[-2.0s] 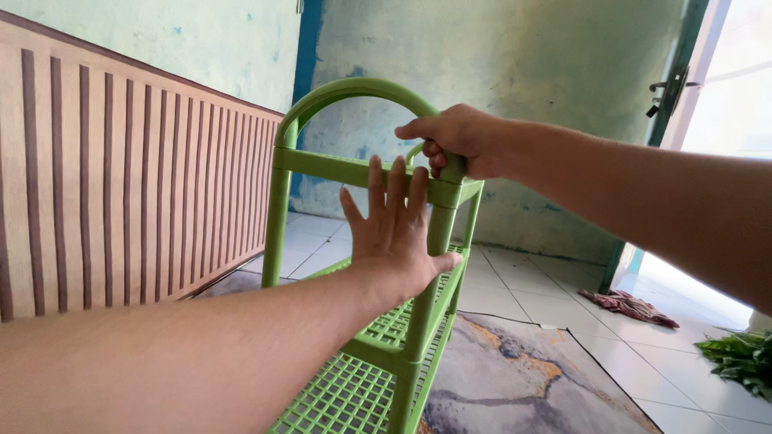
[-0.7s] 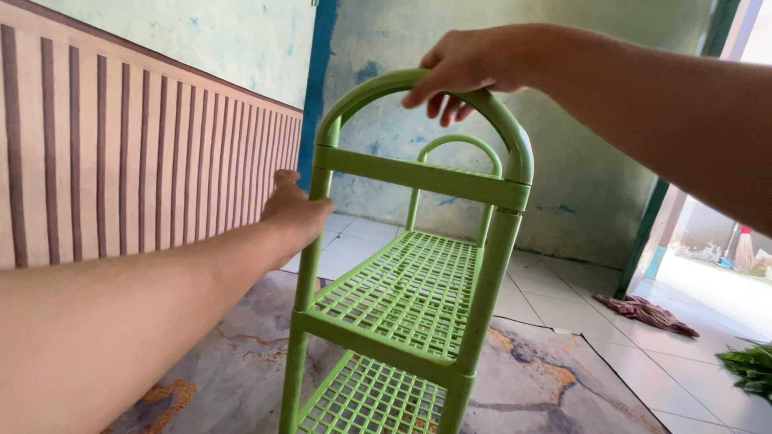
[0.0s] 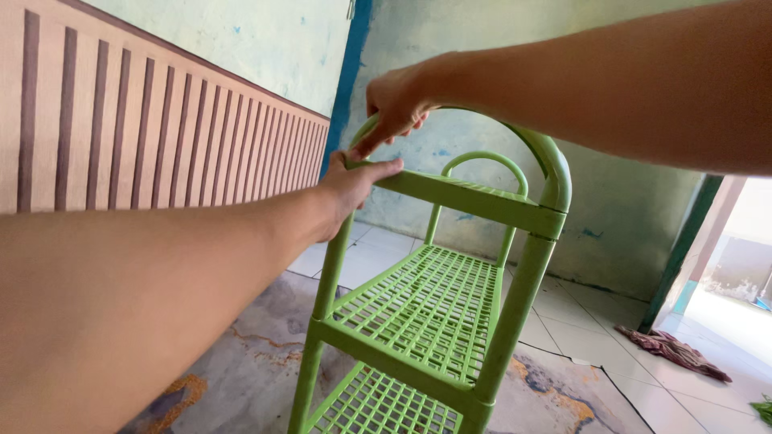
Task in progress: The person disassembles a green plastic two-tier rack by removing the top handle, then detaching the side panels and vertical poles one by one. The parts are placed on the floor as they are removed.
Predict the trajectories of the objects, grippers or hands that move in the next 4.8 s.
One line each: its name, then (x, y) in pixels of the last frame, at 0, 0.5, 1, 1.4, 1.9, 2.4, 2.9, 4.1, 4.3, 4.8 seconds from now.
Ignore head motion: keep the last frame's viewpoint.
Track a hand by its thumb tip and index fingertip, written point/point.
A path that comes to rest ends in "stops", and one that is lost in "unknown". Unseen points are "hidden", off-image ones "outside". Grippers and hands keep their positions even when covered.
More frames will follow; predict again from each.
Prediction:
green plastic rack: (416, 323) (412, 319) (416, 318) (420, 317) (434, 308) (404, 304) (389, 321) (402, 321) (402, 326) (414, 333)
green lattice shelf panel: (468, 197) (465, 197) (468, 181) (470, 191) (481, 189) (481, 150) (440, 184) (440, 185) (447, 186) (446, 190)
green arched handle: (473, 106) (478, 111) (492, 84) (486, 93) (476, 86) (480, 29) (369, 73) (280, 73) (267, 73) (276, 84)
green arched handle: (489, 156) (478, 154) (487, 153) (484, 151) (511, 154) hidden hidden (598, 164) (635, 166) (617, 168)
green plastic pole: (433, 224) (422, 224) (432, 210) (431, 216) (456, 220) (459, 210) (463, 228) (519, 269) (528, 266) (550, 259)
left hand: (403, 167)/(361, 164) (395, 169)/(366, 159) (410, 196)/(354, 171) (392, 246)/(341, 185) (553, 327)/(531, 280) (501, 313)/(466, 250) (353, 260)/(348, 237) (271, 249)/(258, 173) (243, 246)/(221, 208) (429, 203)/(368, 168)
right hand: (354, 156)/(396, 141) (345, 141)/(399, 142) (376, 145)/(412, 143) (423, 107)/(433, 110) (552, 116)/(547, 160) (539, 38)/(547, 86) (428, 87)/(412, 120) (476, 184)/(460, 189) (444, 181)/(429, 198) (634, 202)/(639, 214)

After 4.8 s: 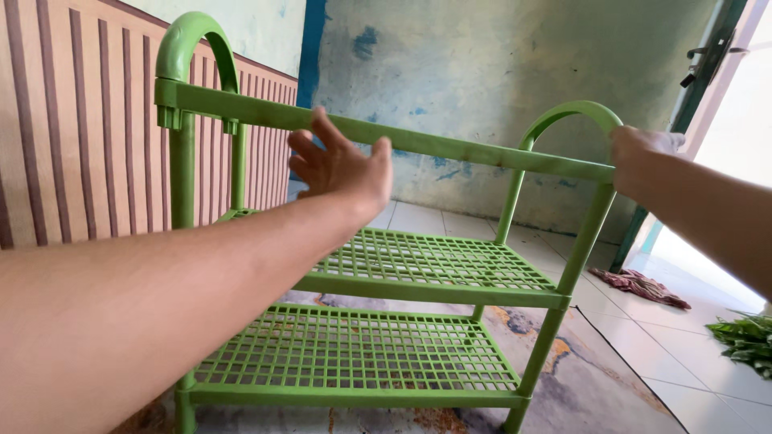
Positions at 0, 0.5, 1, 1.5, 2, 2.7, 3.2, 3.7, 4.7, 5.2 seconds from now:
green plastic rack: (380, 289) (391, 268) (400, 277) (423, 271) (458, 284) (352, 301) (350, 301) (399, 284) (385, 270) (432, 242)
green lattice shelf panel: (404, 140) (401, 126) (402, 138) (414, 140) (406, 137) (356, 144) (353, 131) (417, 140) (435, 135) (434, 135)
green arched handle: (197, 24) (217, 23) (215, 27) (282, 54) (288, 52) (294, 76) (275, 69) (404, 95) (423, 102) (432, 106)
green arched handle: (581, 107) (574, 103) (594, 107) (624, 98) (617, 95) (443, 52) (423, 35) (436, 39) (488, 44) (449, 34)
green plastic pole: (511, 205) (514, 196) (526, 207) (583, 226) (558, 226) (512, 226) (483, 236) (511, 251) (510, 243) (532, 231)
left hand: (381, 152)/(313, 118) (411, 130)/(342, 106) (413, 129)/(333, 108) (397, 122)/(308, 97) (513, 154)/(410, 135) (311, 132)/(295, 135) (328, 121)/(316, 128) (325, 115)/(337, 160) (355, 149)/(322, 157) (540, 259)/(507, 218)
right hand: (598, 141)/(602, 154) (603, 184)/(605, 188) (595, 189)/(591, 200) (576, 209)/(593, 206) (572, 207)/(581, 202) (341, 186)/(345, 180) (493, 36)/(499, 52) (489, 45)/(495, 93) (387, 53)/(404, 39) (535, 65)/(517, 110)

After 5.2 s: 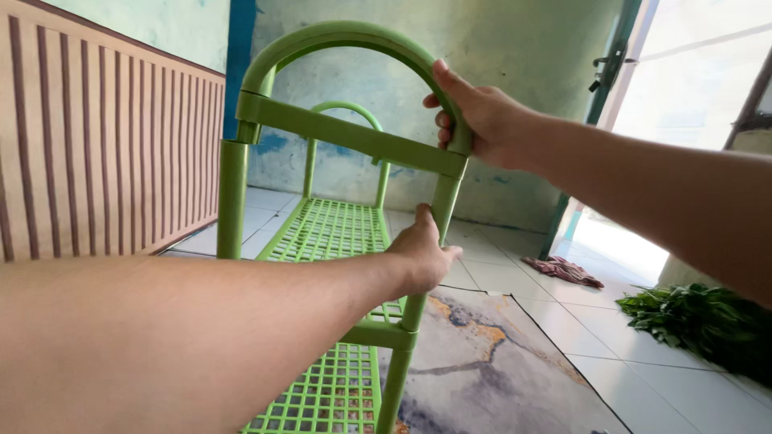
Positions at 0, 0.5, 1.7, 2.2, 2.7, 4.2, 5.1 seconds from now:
green plastic rack: (338, 247) (321, 248) (133, 290) stops
green lattice shelf panel: (350, 136) (367, 70) (488, 208) (393, 324) (401, 335) (413, 359) (381, 344)
green arched handle: (345, 106) hidden hidden (435, 313) (493, 355) (564, 419) (540, 353)
green arched handle: (356, 34) outside (509, 85) (391, 202) (364, 196) (351, 350) (450, 282)
green plastic pole: (439, 229) (425, 238) (127, 211) stops
left hand: (454, 254)/(426, 217) (433, 262)/(408, 212) (317, 199)/(273, 191) (354, 252)/(362, 277) (393, 296)/(359, 295) (348, 237)/(304, 226) (302, 241)/(273, 236)
right hand: (439, 69)/(428, 112) outside/(460, 7) (594, 135)/(583, 182) (467, 244)/(457, 285) (407, 219)/(403, 249) (326, 190)/(341, 219) (452, 118)/(438, 147)

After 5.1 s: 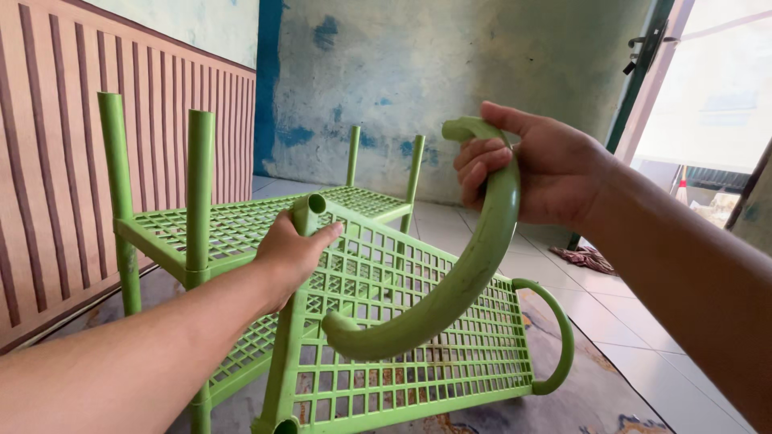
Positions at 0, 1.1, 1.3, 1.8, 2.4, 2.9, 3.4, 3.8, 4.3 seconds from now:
green lattice shelf panel: (410, 325) (397, 317) (403, 319) (469, 273) (454, 226) (410, 247) (384, 306) (399, 319) (448, 329)
green arched handle: (564, 338) (537, 292) (574, 324) (713, 242) (504, 212) (373, 193) (435, 304) (425, 312) (436, 311)
green arched handle: (476, 265) (546, 387) hidden hidden hidden hidden hidden hidden hidden
left hand: (337, 228)/(310, 224) (326, 219)/(327, 217) (322, 216)/(327, 214) (271, 225)/(276, 223) outside/(300, 21) (351, 110)/(333, 126) (366, 196)/(351, 197) (385, 206)/(376, 205) (397, 207)/(379, 214)
right hand: (480, 111)/(467, 138) (481, 307)/(486, 344) (496, 355)/(504, 380) (536, 327)/(537, 326) (523, 247)/(519, 220) (465, 199)/(452, 186) (391, 161)/(395, 212) (394, 173)/(396, 205) (412, 181)/(412, 205)

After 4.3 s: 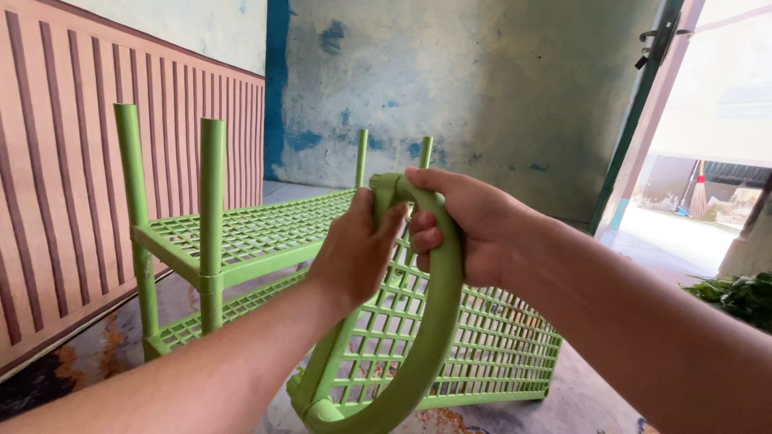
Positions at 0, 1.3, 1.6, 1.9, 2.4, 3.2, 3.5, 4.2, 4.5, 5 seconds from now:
green plastic rack: (265, 253) (265, 253) (265, 253) (265, 253) (265, 253) (265, 253) (265, 253) (256, 284) (237, 317) (283, 320)
green lattice shelf panel: (452, 332) (353, 300) (405, 314) (410, 319) (401, 324) (440, 325) (451, 328) (417, 391) stops
green arched handle: (440, 313) (433, 196) (509, 243) (600, 353) hidden hidden hidden hidden hidden hidden
green plastic pole: (212, 197) (212, 197) (212, 197) (212, 197) (212, 197) (212, 197) (212, 197) (205, 197) (254, 218) (340, 244)
left hand: (400, 210)/(382, 217) (350, 258)/(313, 247) (349, 261)/(316, 252) (344, 258)/(312, 249) (327, 251)/(304, 255) (356, 335)/(344, 348) (320, 322)/(307, 321) (237, 288)/(198, 256) (283, 325)/(252, 277) (339, 333)/(310, 290)
right hand: (415, 183)/(415, 208) (371, 221)/(414, 254) (461, 255)/(484, 279) (556, 328)/(570, 351) (470, 375)/(468, 399) (475, 339)/(467, 344) (472, 348)/(464, 354) (270, 239)/(269, 240) (255, 210)/(258, 235) (328, 234)/(340, 263)

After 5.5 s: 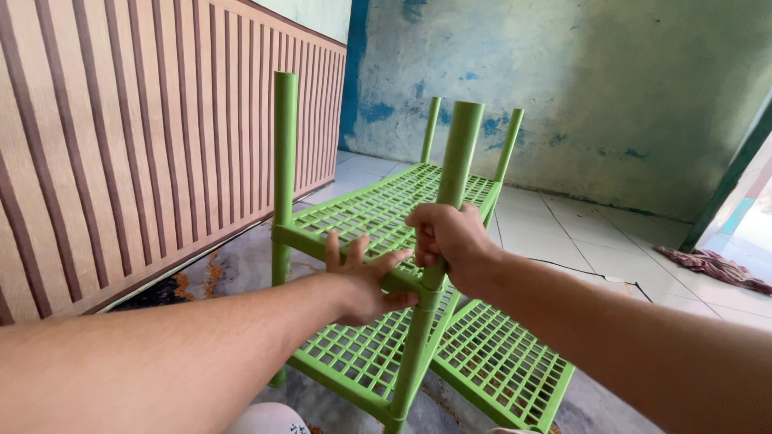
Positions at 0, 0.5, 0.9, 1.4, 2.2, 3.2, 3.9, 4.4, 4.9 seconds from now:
green plastic rack: (380, 253) (382, 245) (380, 248) (378, 243) (404, 279) (385, 261) (380, 263) (386, 259) (407, 265)
green plastic pole: (451, 193) (459, 191) (452, 187) (511, 166) (518, 224) (513, 241) (450, 334) (473, 319) (552, 322)
left hand: (419, 300)/(407, 249) (420, 297)/(407, 249) (418, 296)/(406, 247) (410, 295)/(398, 247) (472, 219)/(450, 265) (304, 163)/(266, 143) (293, 183)/(277, 161) (300, 183)/(287, 166) (386, 225)/(368, 199)
right hand: (410, 217)/(429, 223) (418, 201)/(438, 221) (418, 199)/(431, 212) (485, 141)/(505, 166) (509, 185)/(514, 236) (572, 224)/(560, 230) (451, 270)/(446, 281) (427, 301)/(449, 280) (520, 292)/(526, 283)

